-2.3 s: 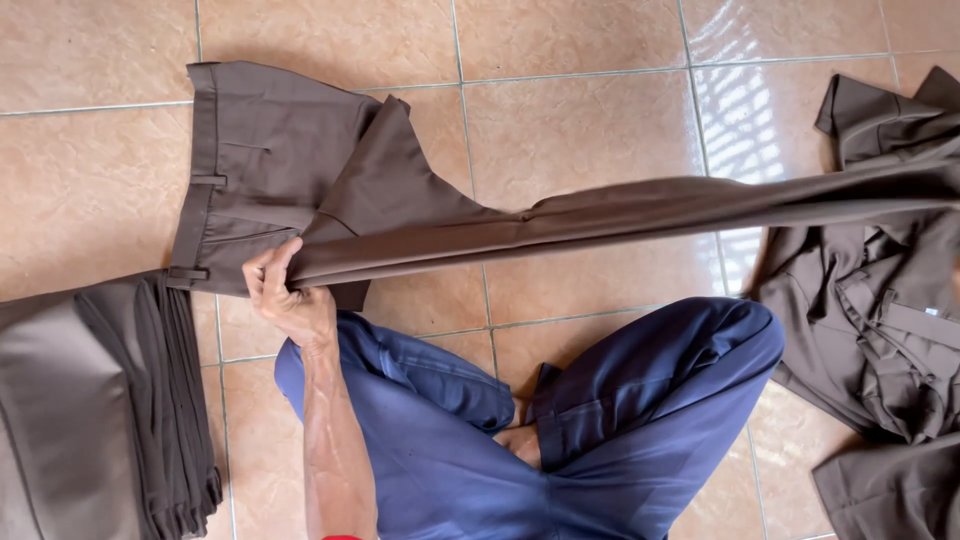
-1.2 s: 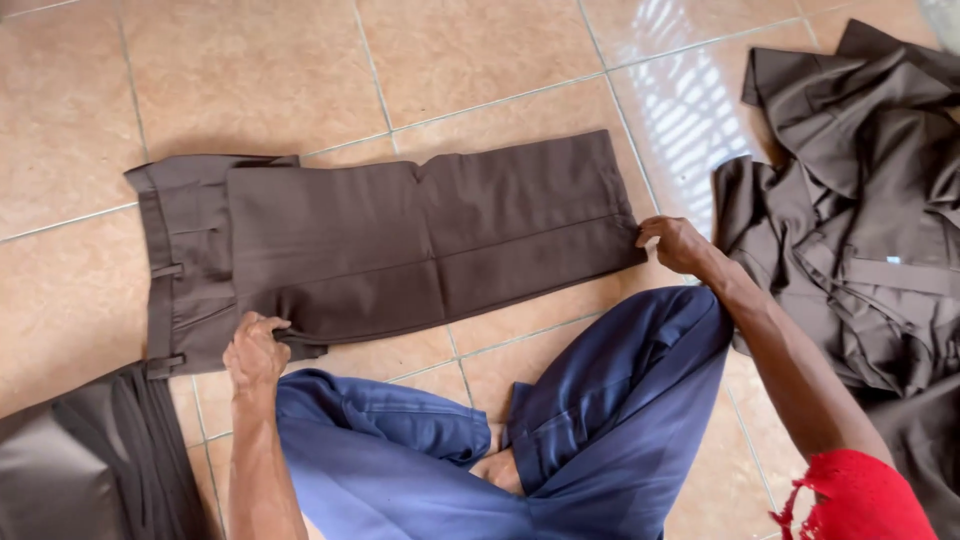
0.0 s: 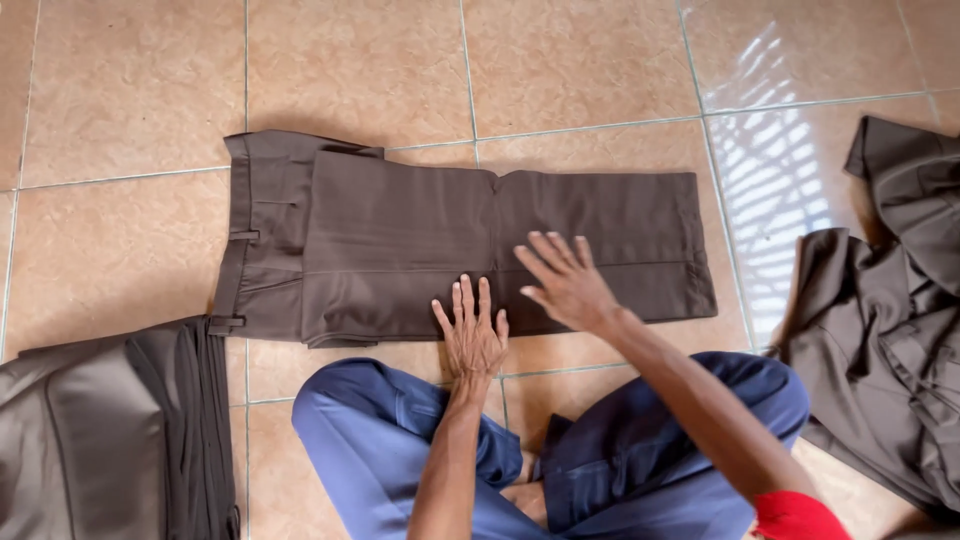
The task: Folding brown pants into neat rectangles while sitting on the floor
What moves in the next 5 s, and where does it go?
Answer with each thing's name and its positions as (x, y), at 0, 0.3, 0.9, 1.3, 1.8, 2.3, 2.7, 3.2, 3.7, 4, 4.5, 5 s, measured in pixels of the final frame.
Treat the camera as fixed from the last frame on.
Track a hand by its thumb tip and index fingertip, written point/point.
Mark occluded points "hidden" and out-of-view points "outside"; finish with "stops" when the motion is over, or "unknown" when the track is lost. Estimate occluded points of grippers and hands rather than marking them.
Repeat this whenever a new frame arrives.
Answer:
brown pants: (458, 252) (454, 245) (449, 241) (457, 240) (448, 247) (443, 248) (444, 247) (449, 244) (484, 250) (520, 254) (424, 261) (414, 245)
left hand: (501, 308)/(483, 277) (500, 311)/(481, 275) (495, 305)/(476, 270) (493, 304)/(476, 269) (486, 303)/(471, 269) (486, 303)/(471, 271) (482, 305)/(468, 272) (483, 308)/(467, 277) (555, 347)/(538, 317) (606, 352)/(588, 315) (642, 352)/(618, 335) (627, 339)/(627, 363)
right hand: (529, 287)/(523, 246) (479, 233)/(479, 197) (497, 240)/(500, 202) (595, 179)/(612, 144) (655, 203)/(680, 175) (676, 236)/(700, 239) (671, 254)/(682, 247) (670, 256)/(679, 246) (757, 229)/(749, 222) (833, 209)/(827, 193) (483, 252)/(501, 212) (623, 264)/(651, 260)

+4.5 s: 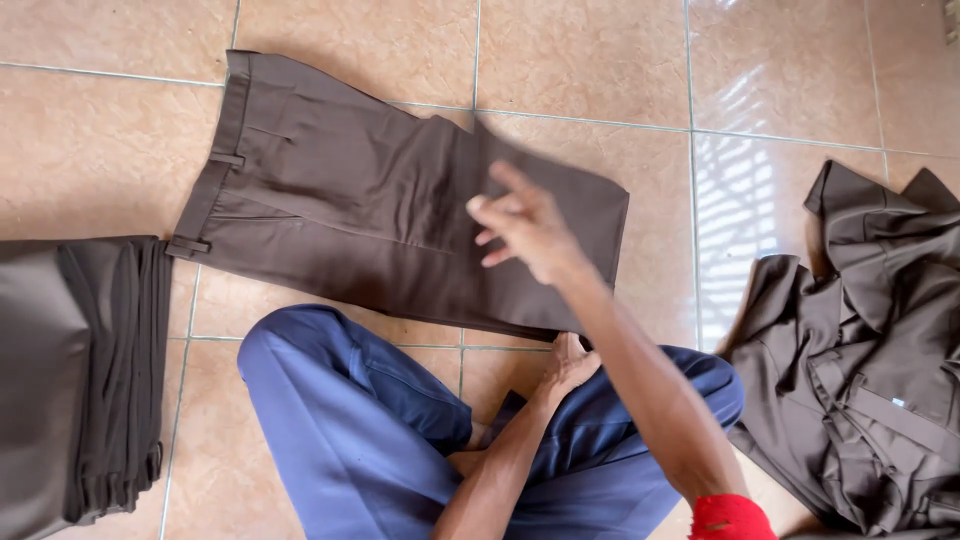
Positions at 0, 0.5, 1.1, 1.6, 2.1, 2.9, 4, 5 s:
brown pants: (413, 218) (400, 208) (439, 211) (453, 212) (458, 210) (453, 213) (455, 200) (391, 175)
left hand: (612, 342)/(590, 325) (598, 329)/(595, 354) (470, 336)/(467, 324) (453, 293)/(436, 263) (476, 275)/(470, 240) (456, 276)/(442, 240) (475, 298)/(458, 264) (481, 276)/(479, 289)
right hand: (480, 207)/(502, 175) (604, 257)/(631, 258) (629, 251)/(635, 259) (623, 246)/(632, 250) (618, 246)/(630, 249) (613, 251)/(628, 254) (677, 187)/(674, 180) (486, 238)/(517, 234)

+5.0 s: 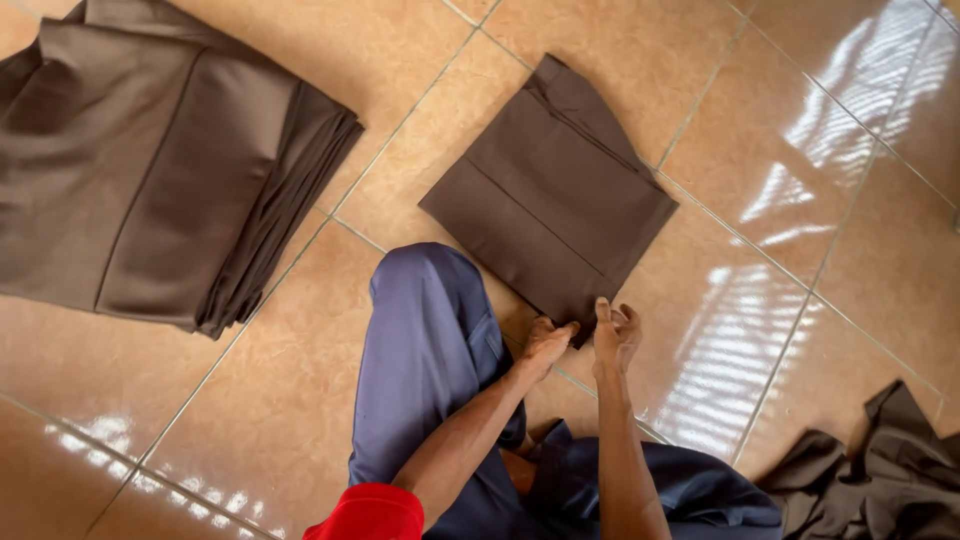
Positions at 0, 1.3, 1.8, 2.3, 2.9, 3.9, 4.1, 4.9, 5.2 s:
brown pants: (549, 199) (600, 273) (635, 263) (616, 260) (630, 264) (623, 270) (632, 277) (636, 289) (631, 311)
left hand: (579, 326)/(565, 335) (510, 248)/(480, 239) (613, 350)/(625, 315) (609, 351)/(612, 313) (613, 349)/(616, 310) (533, 251)/(509, 222) (549, 281)/(508, 250) (566, 281)/(546, 277) (570, 328)/(558, 323)
right hand: (601, 297)/(623, 307) (616, 371)/(613, 375) (637, 321)/(665, 303) (683, 278)/(709, 274) (719, 295)/(730, 293) (634, 369)/(631, 369) (676, 374)/(669, 381) (673, 366)/(661, 371) (698, 379)/(682, 376)

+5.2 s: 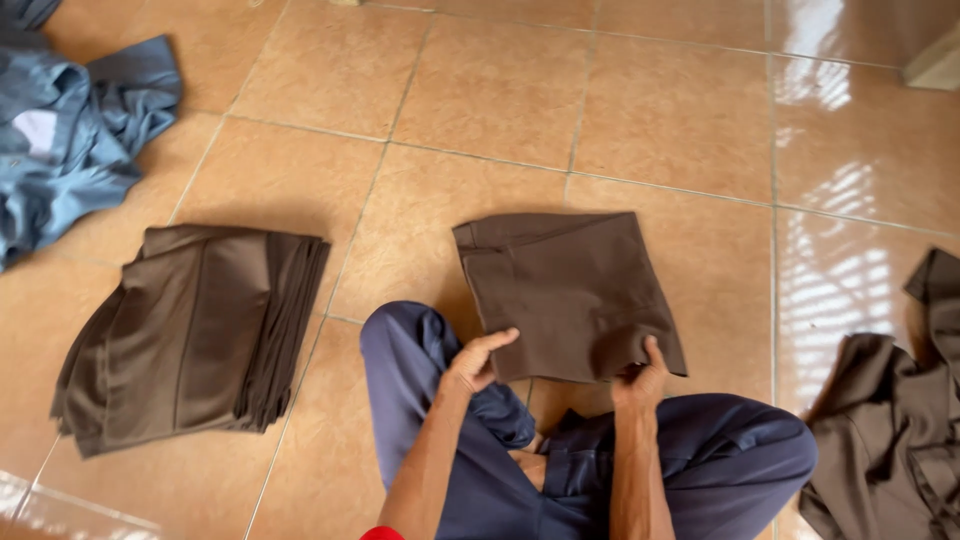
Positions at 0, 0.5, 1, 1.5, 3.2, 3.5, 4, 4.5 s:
brown pants: (567, 297) (591, 361) (381, 251) (191, 299) hidden hidden hidden hidden
brown pants with white tag: hidden hidden hidden hidden outside outside outside (899, 266)
left hand: (514, 332)/(514, 333) (530, 375)/(545, 366) (269, 365)/(298, 343) (206, 406)/(210, 409) unknown
right hand: (653, 333)/(648, 337) (746, 318)/(745, 300) unknown

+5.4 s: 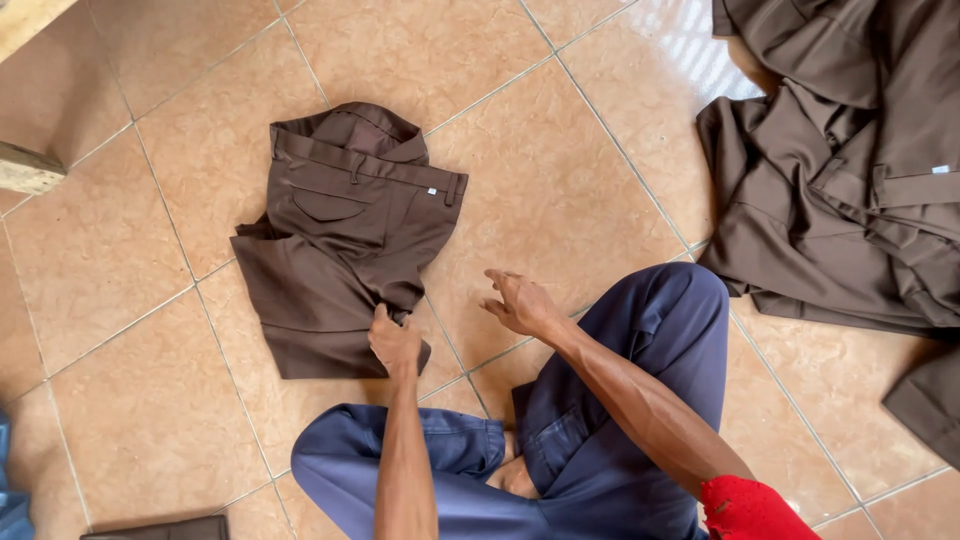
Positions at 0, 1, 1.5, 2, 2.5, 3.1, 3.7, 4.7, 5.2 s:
brown pants with white tag: (348, 247) (449, 344) (458, 354) (460, 350) (455, 364) (460, 371) (446, 383) (418, 392) (306, 358)
left hand: (402, 322)/(392, 314) (381, 323)/(356, 321) (372, 367)/(357, 358) (387, 362)/(395, 355) (395, 379)/(391, 376) (392, 361)/(393, 350) (425, 295)/(390, 257) (450, 352)/(427, 306) (157, 336)/(160, 319)
right hand: (489, 306)/(490, 273) (467, 294)/(488, 277) (487, 283)/(486, 284) (500, 275)/(503, 261) (500, 296)/(490, 293) (503, 301)/(472, 265) (491, 329)/(449, 309) (444, 329)/(446, 311) (444, 333)/(434, 325)

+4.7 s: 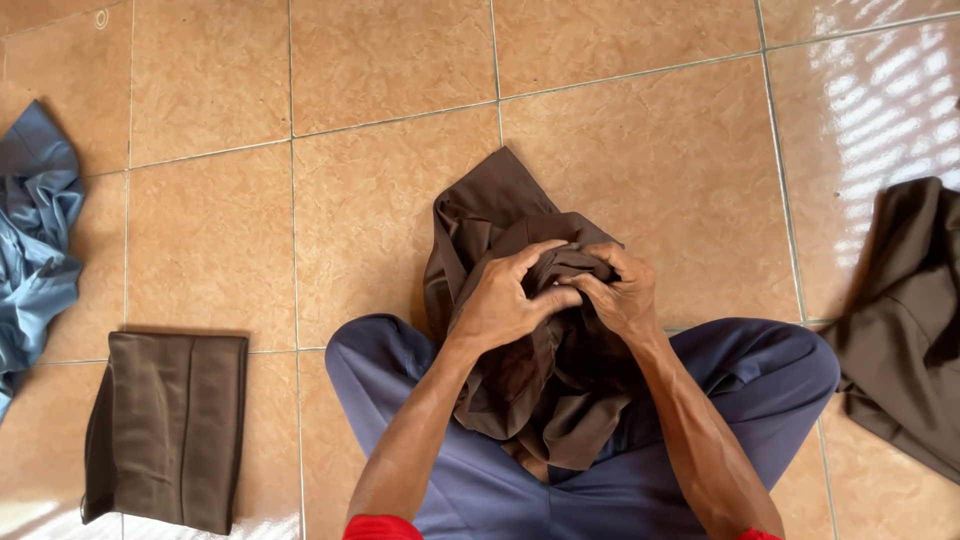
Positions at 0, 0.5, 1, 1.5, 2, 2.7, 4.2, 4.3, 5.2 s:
brown pants with white tag: (533, 322) (468, 238) (401, 284) (378, 296) (535, 229) (488, 258) (524, 142) (475, 215) (541, 168)
left hand: (572, 298)/(569, 244) (351, 157)/(364, 142) (176, 238)/(167, 224) (193, 262)/(159, 248) (89, 224)/(80, 218) (174, 231)/(185, 224) unknown
right hand: (561, 274)/(571, 257) (560, 277)/(552, 265) (473, 451)/(475, 450) (498, 308)/(511, 254) (744, 282)/(734, 254) (516, 327)/(521, 291) (958, 224)/(935, 209) outside/(957, 247) (897, 102)/(880, 65)

